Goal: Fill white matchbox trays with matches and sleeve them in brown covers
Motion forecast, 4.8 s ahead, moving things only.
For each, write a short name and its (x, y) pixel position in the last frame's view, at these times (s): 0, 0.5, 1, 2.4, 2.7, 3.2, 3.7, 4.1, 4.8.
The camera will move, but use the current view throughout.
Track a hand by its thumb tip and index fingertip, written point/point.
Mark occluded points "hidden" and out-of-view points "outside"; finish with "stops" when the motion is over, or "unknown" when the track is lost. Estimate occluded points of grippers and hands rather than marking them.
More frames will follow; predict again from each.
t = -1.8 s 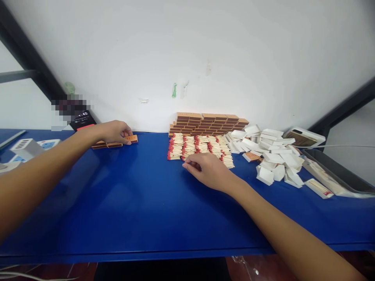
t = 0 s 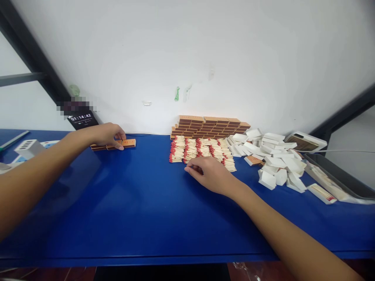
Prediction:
white matchbox tray: hidden hidden hidden (176, 185) (176, 185) (176, 186) (184, 181) stops
pinch of red-tipped matches: hidden hidden hidden hidden hidden (215, 171) (213, 171) (214, 171) (205, 168)
left hand: (123, 149)/(125, 143) (127, 146)/(126, 134) (157, 173)/(156, 173) (169, 194)/(169, 178) (169, 193)/(170, 180) (171, 193)/(173, 182) (181, 188)/(181, 179) stops
right hand: (187, 168)/(189, 174) (189, 166)/(192, 173) (250, 147)/(254, 150) (218, 168)/(218, 169) (219, 177)/(222, 176) (212, 175)/(216, 174) (213, 175)/(216, 174) (214, 174)/(217, 174) (204, 171)/(209, 172)

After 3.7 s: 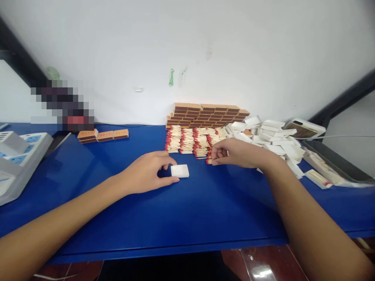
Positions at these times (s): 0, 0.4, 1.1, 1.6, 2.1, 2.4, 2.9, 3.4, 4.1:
pinch of red-tipped matches: (210, 161) (211, 160) (201, 157) (183, 172) (181, 179) (181, 181) (182, 181) (181, 177) (181, 177)
right hand: (209, 165)/(213, 163) (211, 163)/(214, 163) (201, 160)/(206, 161) (186, 176)/(188, 176) (184, 181)/(186, 182) (184, 181)/(187, 181) (182, 180)/(188, 181) (206, 154)/(208, 156) (211, 166)/(215, 167)

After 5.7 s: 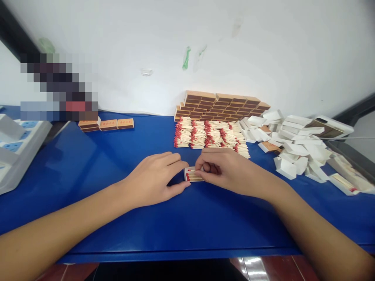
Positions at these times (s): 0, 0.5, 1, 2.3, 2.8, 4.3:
pinch of red-tipped matches: hidden hidden hidden (215, 155) (193, 173) (192, 172)
right hand: (198, 172)/(200, 176) (198, 172)/(198, 175) (222, 149)/(222, 152) (221, 155)/(224, 157) (195, 174)/(198, 175) (195, 171)/(194, 175)

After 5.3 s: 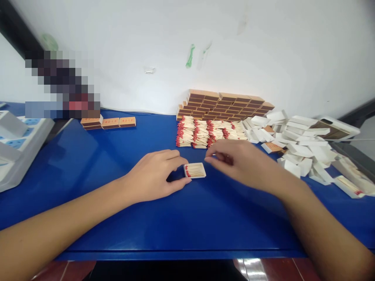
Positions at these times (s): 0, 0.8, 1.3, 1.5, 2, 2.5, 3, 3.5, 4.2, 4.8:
pinch of red-tipped matches: hidden (216, 157) (214, 156) (211, 158) (209, 157) (209, 158) (207, 155) (197, 161) hidden hidden
right hand: (211, 159)/(211, 164) (217, 155)/(221, 160) (213, 155)/(218, 159) (210, 155)/(215, 160) (210, 156)/(213, 161) (211, 160)/(216, 164) (209, 154)/(212, 158) (201, 161)/(203, 163) (216, 155)/(220, 158) (218, 150)/(220, 152)

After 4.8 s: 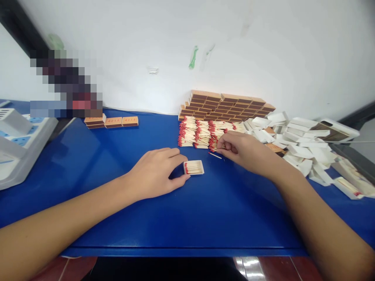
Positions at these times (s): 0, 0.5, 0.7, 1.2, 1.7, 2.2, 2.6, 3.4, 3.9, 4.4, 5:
red-tipped match: (216, 155) (216, 155) (214, 154) (212, 154) (198, 160) (194, 167) hidden hidden hidden hidden hidden
red-tipped match: hidden hidden hidden hidden hidden hidden (225, 158) (225, 158) (222, 157) (217, 158) (221, 159)
right hand: (219, 149)/(222, 152) (219, 150)/(224, 154) (215, 154)/(220, 158) (215, 155)/(219, 159) (202, 160)/(206, 164) (197, 169)/(198, 171) (225, 147)/(228, 152) (231, 159)/(234, 161) (222, 160)/(230, 163) (221, 161)/(226, 165) (223, 162)/(230, 166)

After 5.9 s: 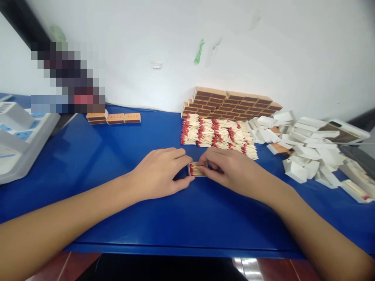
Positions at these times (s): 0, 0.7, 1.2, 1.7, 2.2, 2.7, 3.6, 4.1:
red-tipped match: hidden (212, 158) (197, 167) hidden hidden hidden hidden hidden
pinch of red-tipped matches: hidden hidden hidden hidden (231, 156) (199, 169) hidden hidden
right hand: (202, 167)/(202, 169) (215, 160)/(220, 164) (201, 167)/(204, 170) unknown

